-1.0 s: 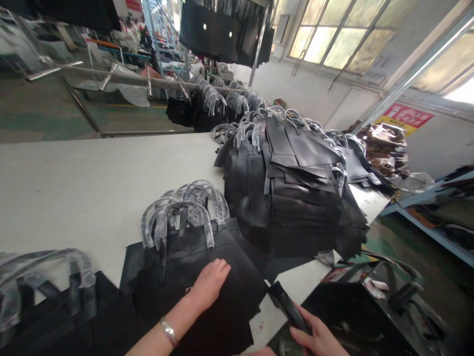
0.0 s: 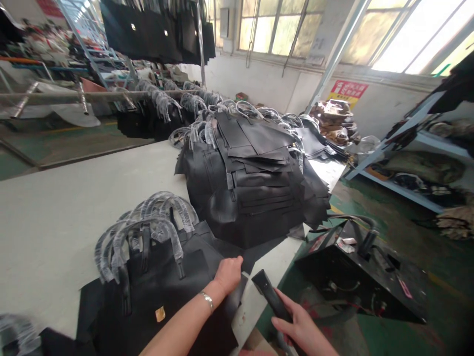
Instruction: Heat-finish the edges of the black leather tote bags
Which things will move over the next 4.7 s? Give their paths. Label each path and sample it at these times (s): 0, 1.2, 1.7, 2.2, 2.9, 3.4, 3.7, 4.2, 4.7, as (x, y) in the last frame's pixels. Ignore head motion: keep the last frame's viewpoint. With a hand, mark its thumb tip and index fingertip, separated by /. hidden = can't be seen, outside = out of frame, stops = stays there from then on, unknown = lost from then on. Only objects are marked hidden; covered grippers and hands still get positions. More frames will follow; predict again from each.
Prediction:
black handheld heat tool with hose: (274, 301) (261, 277) (260, 272) (260, 275) (258, 250) (267, 293) (269, 271) hidden hidden
left hand: (238, 266)/(240, 267) (229, 283)/(237, 261) (230, 282)/(236, 260) (222, 305)/(230, 282) (230, 272)/(233, 258) (230, 257)/(230, 248) (229, 260)/(232, 253) (245, 279)/(246, 271) (242, 255)/(244, 254)
right hand: (274, 320)/(271, 288) (256, 280)/(252, 262) (252, 270)/(249, 258) (255, 279)/(253, 261) (253, 254)/(258, 237) (268, 307)/(262, 285) (264, 279)/(267, 262) unknown

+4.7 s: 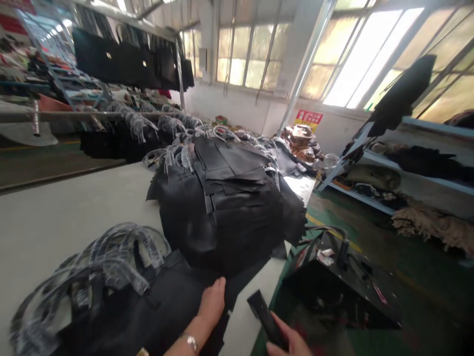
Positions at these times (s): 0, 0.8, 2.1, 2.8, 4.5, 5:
black handheld heat tool with hose: hidden (247, 346) outside outside hidden hidden
black leather tote panel with gold clasp: (148, 326) (148, 326) (148, 326) (148, 326) outside outside
left hand: (223, 291)/(226, 289) outside/(203, 325) outside outside outside outside

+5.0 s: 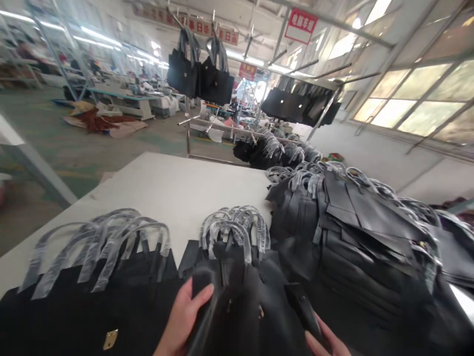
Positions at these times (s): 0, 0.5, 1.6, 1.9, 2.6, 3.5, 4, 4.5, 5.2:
black handheld heat tool with hose: hidden (328, 340) (295, 350) (288, 325) (271, 318) (234, 308) (257, 311) (281, 314) (283, 293)
black leather tote panel with gold clasp: (248, 311) (240, 324) (240, 324) (240, 324) (240, 324) (240, 324) (234, 315) (99, 311) (93, 322)
left hand: (218, 290)/(218, 281) (278, 317)/(277, 301) (269, 353)/(272, 336) (268, 354)/(272, 336) (220, 297)/(219, 279) (209, 295)/(205, 277) (205, 288)/(208, 286) (153, 288)/(146, 280) (250, 342)/(254, 329)

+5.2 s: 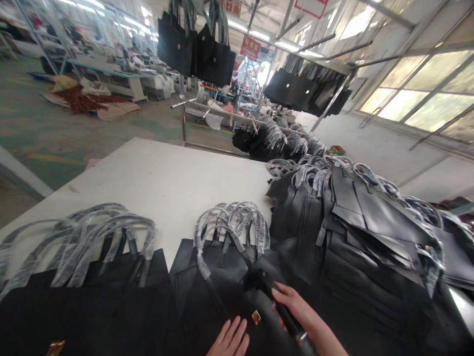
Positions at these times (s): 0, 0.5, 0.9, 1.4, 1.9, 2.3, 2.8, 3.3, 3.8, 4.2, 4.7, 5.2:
black handheld heat tool with hose: (280, 302) (244, 343) (230, 349) outside (212, 355) (218, 325) outside outside outside outside outside (293, 342)
black leather tote panel with gold clasp: (252, 316) (252, 316) (252, 316) (252, 316) (252, 316) (252, 316) (252, 316) (252, 316) (252, 315) (234, 343) (127, 304) (127, 304)
left hand: (244, 352)/(248, 338) outside outside outside outside outside outside/(274, 354) outside/(271, 355) (240, 317)/(235, 315) (298, 311)/(294, 305) outside/(259, 345) (245, 355)/(256, 343)
right hand: (269, 285)/(266, 279) outside/(240, 328) unknown

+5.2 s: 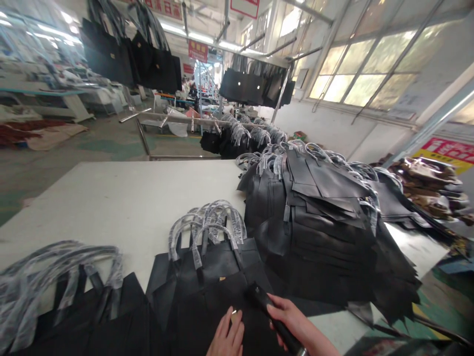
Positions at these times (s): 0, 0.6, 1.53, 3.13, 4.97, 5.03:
black handheld heat tool with hose: (271, 310) (268, 267) (217, 328) hidden (241, 287) (233, 295)
black leather tote panel with gold clasp: (231, 311) (231, 311) (231, 311) outside stops
left hand: (234, 340)/(243, 325) (239, 338)/(242, 323) (247, 347)/(250, 327) (128, 308)/(124, 296) (252, 323)/(251, 298) (252, 329)/(252, 304)
right hand: (263, 302)/(261, 292) (265, 262)/(267, 254) (217, 334)/(212, 313) unknown

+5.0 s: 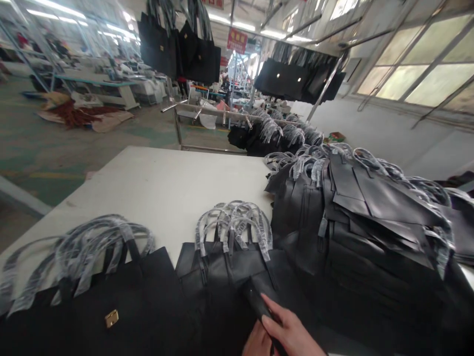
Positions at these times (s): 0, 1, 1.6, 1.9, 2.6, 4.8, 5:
black handheld heat tool with hose: (261, 309) (259, 302) (227, 315) (226, 314) (239, 287) hidden outside
black leather tote panel with gold clasp: (250, 305) (250, 305) (250, 305) (250, 305) (250, 305) hidden (266, 316)
left hand: (272, 345)/(275, 319) outside/(265, 332) (266, 355)/(269, 334) (265, 353)/(269, 335) (238, 339)/(244, 320) unknown
right hand: (263, 316)/(259, 294) (255, 303)/(256, 288) (224, 320)/(223, 300) (220, 314)/(221, 296) (234, 295)/(239, 276) unknown

